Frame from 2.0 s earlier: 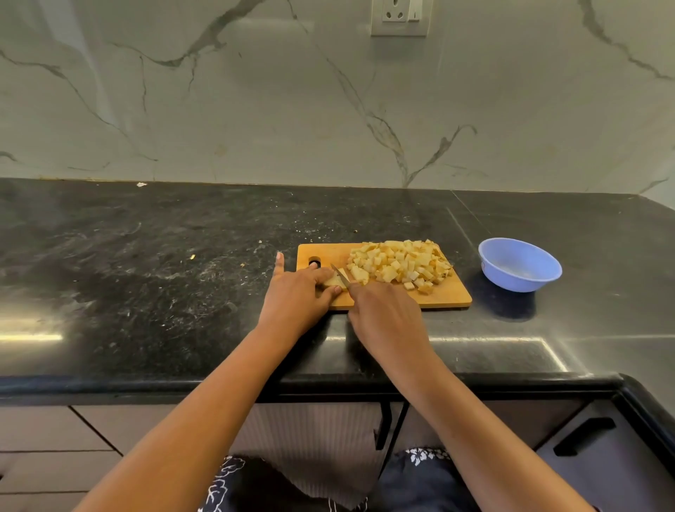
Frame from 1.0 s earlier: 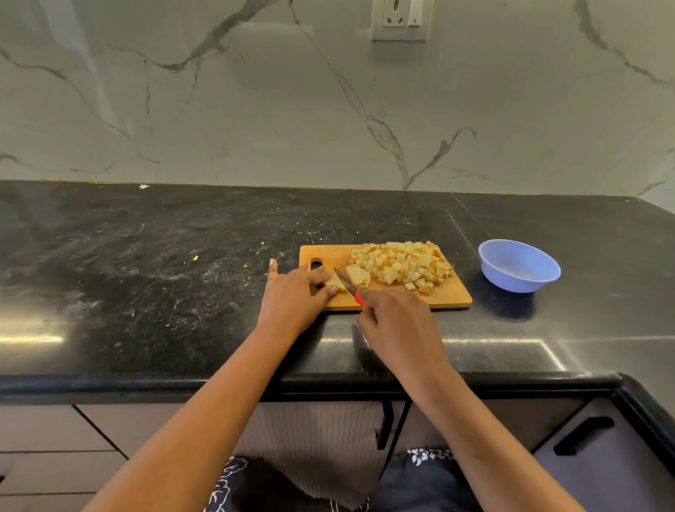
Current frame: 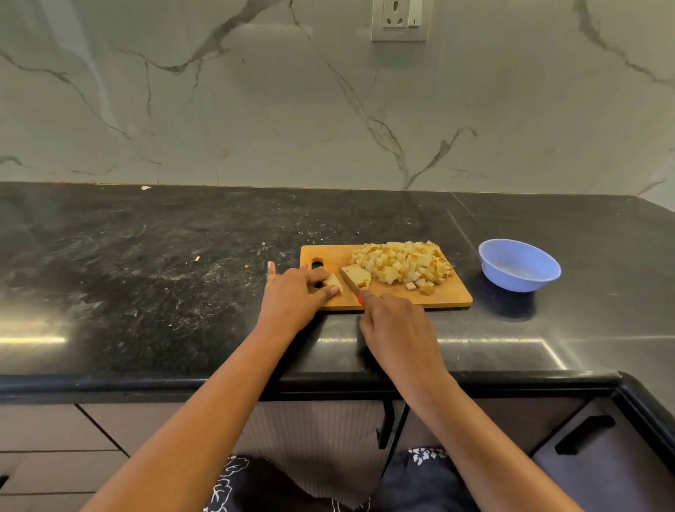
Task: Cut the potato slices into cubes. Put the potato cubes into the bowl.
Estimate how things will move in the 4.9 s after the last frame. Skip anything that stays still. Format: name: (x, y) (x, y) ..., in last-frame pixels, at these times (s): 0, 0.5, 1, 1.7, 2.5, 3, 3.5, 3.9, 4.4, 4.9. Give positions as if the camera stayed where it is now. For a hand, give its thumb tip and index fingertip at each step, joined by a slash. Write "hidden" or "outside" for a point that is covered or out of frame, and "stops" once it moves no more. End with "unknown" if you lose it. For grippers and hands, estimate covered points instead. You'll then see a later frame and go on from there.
red-handled knife: (355, 290) (343, 292) (351, 295) (417, 266) (492, 245) (479, 279) (492, 295) stops
light blue plastic bowl: (519, 265) (519, 265) (519, 265) (519, 265) (519, 265) (519, 265) (508, 258) (502, 253) (379, 212) (331, 203)
stack of potato slices: (332, 283) (352, 278) (351, 277) (366, 267) hidden hidden hidden hidden hidden hidden
left hand: (334, 282)/(326, 264) (327, 279)/(325, 269) (333, 278)/(330, 269) (355, 265)/(351, 247) (371, 257)/(367, 239) (372, 265)/(368, 246) (373, 267)/(366, 250) (365, 261)/(365, 245) (344, 195)/(358, 218) (307, 197)/(313, 211)
right hand: (360, 297)/(357, 265) (347, 295)/(343, 267) (371, 352)/(361, 304) (433, 293)/(421, 269) (506, 265)/(490, 245) (485, 288)/(476, 275) (503, 285)/(510, 276) (512, 274)/(506, 272) (400, 235)/(395, 230) (392, 240)/(385, 232)

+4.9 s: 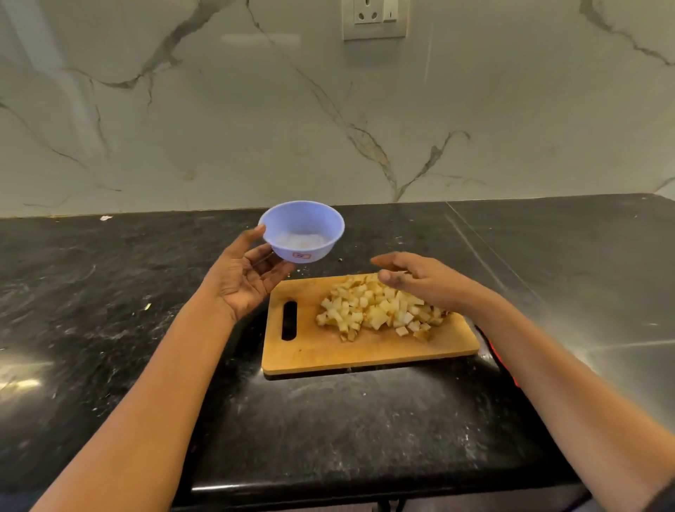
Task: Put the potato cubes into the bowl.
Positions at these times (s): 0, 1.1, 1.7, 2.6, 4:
light blue plastic bowl: (302, 231) (313, 243) (323, 254) (286, 236) (305, 247)
left hand: (269, 228)/(283, 241) (284, 239)/(291, 245) (292, 245)/(305, 253) (256, 233)/(270, 243) (275, 241)/(285, 250)
right hand: (376, 275)/(369, 262) (355, 243)/(349, 249) (306, 209)/(301, 224) (317, 295)/(321, 279) (349, 286)/(349, 287)

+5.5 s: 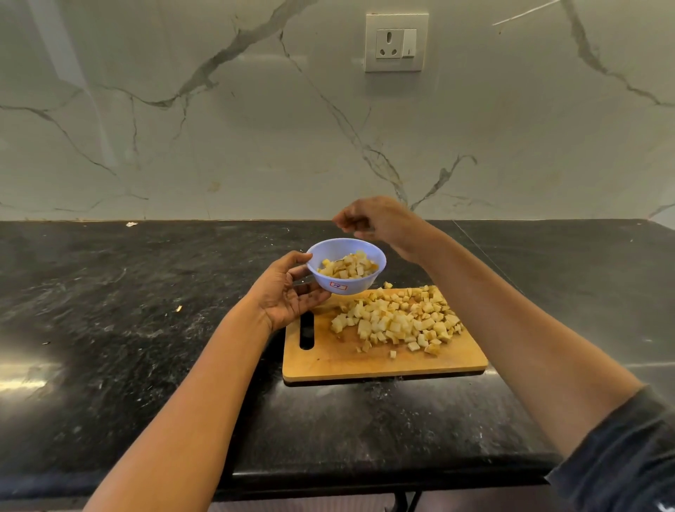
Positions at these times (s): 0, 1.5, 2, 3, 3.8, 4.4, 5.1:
light blue plastic bowl: (346, 266) (327, 255) (335, 261) (332, 259) (336, 260) (346, 266) (347, 266)
heap of potato cubes: (399, 318) (399, 318) (399, 318) (385, 321) (385, 316) (352, 239) (346, 262)
left hand: (316, 258)/(328, 269) (298, 250)/(307, 258) (306, 254)/(316, 262) (303, 254)/(312, 260) (307, 252)/(319, 260) (315, 257)/(327, 266) (317, 258)/(329, 267)
right hand: (355, 211)/(336, 224) (382, 285)/(383, 278) (349, 233)/(341, 233) (387, 324)/(380, 287) (375, 315)/(374, 307) (339, 224)/(338, 228) (363, 230)/(335, 235)

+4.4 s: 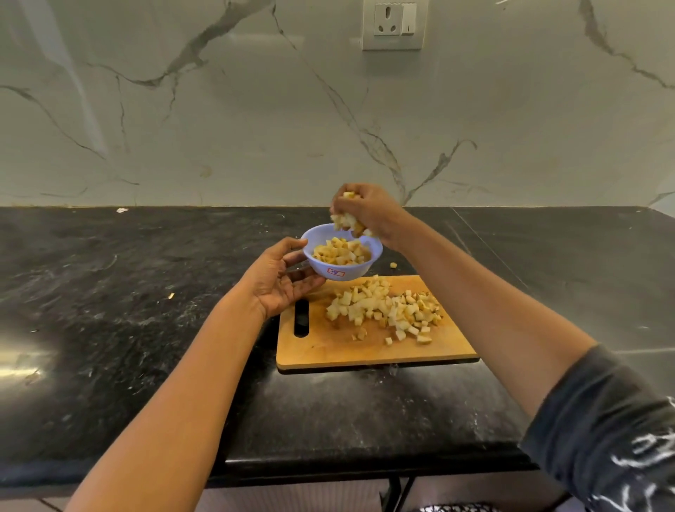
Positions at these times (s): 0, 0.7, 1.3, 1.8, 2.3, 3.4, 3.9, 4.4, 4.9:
light blue plastic bowl: (342, 252) (342, 252) (345, 257) (339, 254) (324, 241) (312, 235) (317, 237) (321, 238) (322, 241)
heap of potato cubes: (347, 225) (341, 248) (344, 254) (334, 252) (323, 236) (311, 231) (316, 233) (320, 235) (320, 237)
left hand: (310, 243)/(322, 252) (312, 244)/(324, 253) (314, 245)/(327, 254) (312, 245)/(325, 253) (296, 237)/(307, 244) (283, 232)/(293, 239) (288, 234)/(297, 240) (292, 235)/(303, 241) (293, 236)/(304, 242)
right hand: (334, 209)/(334, 213) (359, 216)/(330, 220) (339, 240)/(328, 234) (349, 233)/(320, 240) (392, 271)/(391, 267) (348, 290)/(341, 291) (347, 297)/(344, 287) (371, 319)/(361, 296) (364, 304)/(362, 299)

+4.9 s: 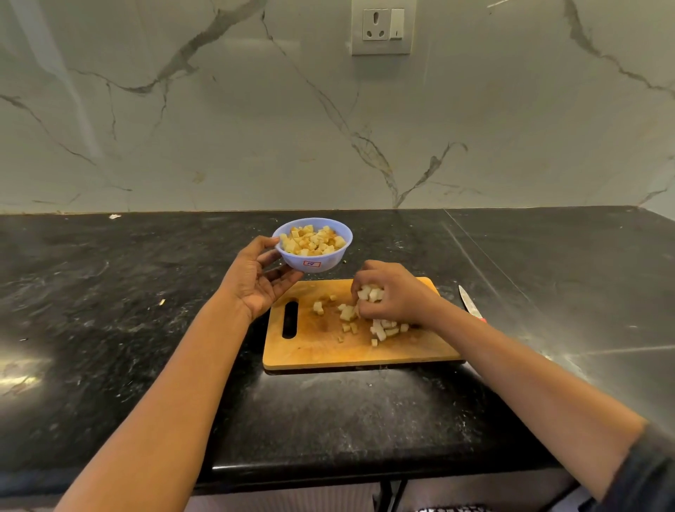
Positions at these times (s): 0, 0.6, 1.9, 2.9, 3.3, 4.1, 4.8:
light blue plastic bowl: (312, 245) (327, 253) (334, 256) (307, 241) (305, 242) (310, 244) (309, 245)
heap of potato cubes: (311, 241) (326, 247) (333, 251) (306, 235) (304, 237) (309, 239) (309, 240)
left hand: (283, 241)/(295, 246) (296, 246)/(308, 253) (303, 247)/(315, 256) (277, 238)/(289, 245) stops
right hand: (355, 308)/(353, 302) (317, 209)/(312, 218) (344, 213)/(321, 210) (382, 274)/(361, 271) (318, 300)/(312, 294) (377, 322)/(375, 282) (338, 301)/(335, 289)

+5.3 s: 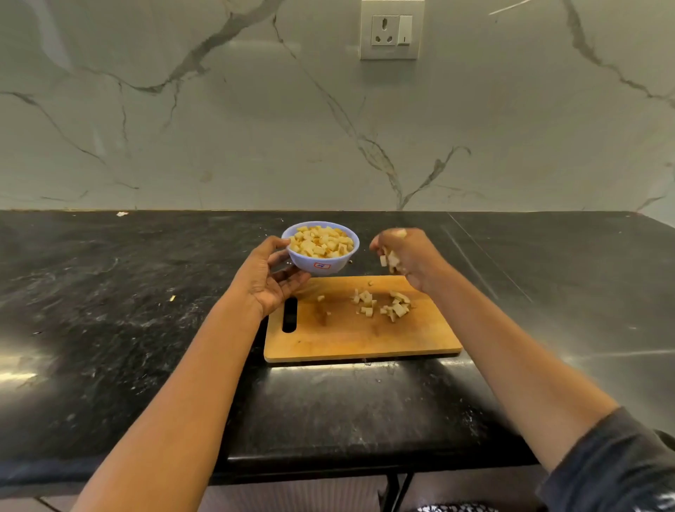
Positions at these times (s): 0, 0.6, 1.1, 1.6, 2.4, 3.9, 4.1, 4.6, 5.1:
light blue plastic bowl: (321, 248) (342, 257) (346, 257) (350, 262) (354, 262) (309, 236) (313, 237) (317, 242) (323, 244)
heap of potato cubes: (321, 242) (341, 247) (345, 250) (347, 256) (353, 255) (308, 230) (313, 231) (317, 237) (323, 239)
left hand: (294, 241)/(299, 247) (313, 247)/(325, 256) (315, 249)/(325, 256) (320, 249)/(328, 257) (326, 251)/(333, 258) (278, 232)/(289, 239) (284, 234)/(293, 240) (289, 237)/(298, 243) (294, 240)/(304, 247)
right hand: (374, 242)/(369, 249) (339, 204)/(321, 225) (351, 205)/(332, 211) (328, 223)/(315, 220) (336, 226)/(327, 221) (325, 318)/(318, 309) (365, 307)/(361, 308) (359, 300)/(356, 295) (366, 294)/(372, 288)

